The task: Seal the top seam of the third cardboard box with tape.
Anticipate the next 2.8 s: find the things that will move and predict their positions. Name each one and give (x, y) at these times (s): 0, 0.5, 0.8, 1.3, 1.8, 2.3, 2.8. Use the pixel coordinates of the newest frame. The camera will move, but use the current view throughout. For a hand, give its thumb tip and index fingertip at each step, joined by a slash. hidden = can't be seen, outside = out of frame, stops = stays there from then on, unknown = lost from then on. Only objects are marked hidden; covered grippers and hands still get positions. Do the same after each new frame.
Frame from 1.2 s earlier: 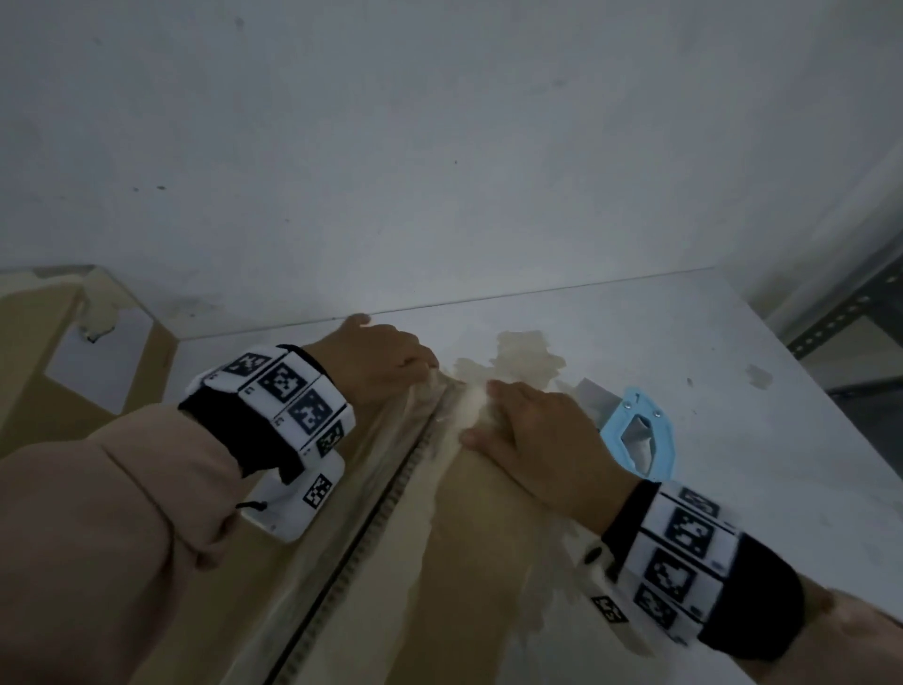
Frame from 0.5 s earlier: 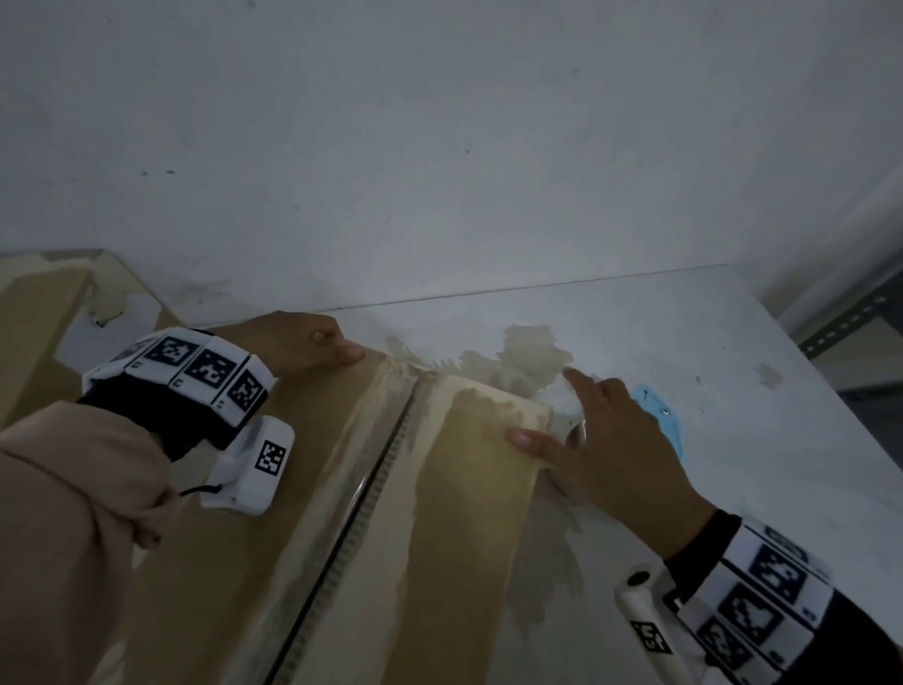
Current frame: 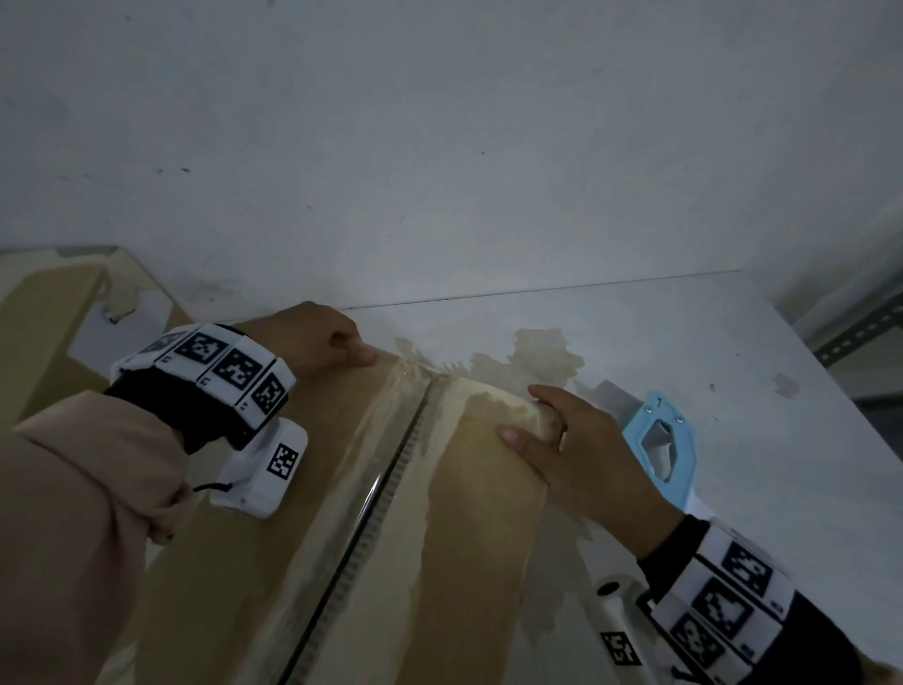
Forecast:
cardboard box with taped center seam: (346, 544) (351, 551) (351, 553) (359, 580) (395, 560) (336, 577) (218, 460)
left hand: (376, 352)/(361, 351) (379, 355)/(382, 293) (369, 351)/(392, 266) (381, 449)/(383, 372) (393, 473)/(382, 407) (435, 615)/(373, 469) (307, 443)/(267, 383)
right hand: (498, 423)/(522, 377) (474, 472)/(506, 391) (475, 451)/(498, 378) (422, 465)/(437, 377) (419, 414)/(426, 344) (381, 492)/(399, 399) (321, 450)/(343, 383)

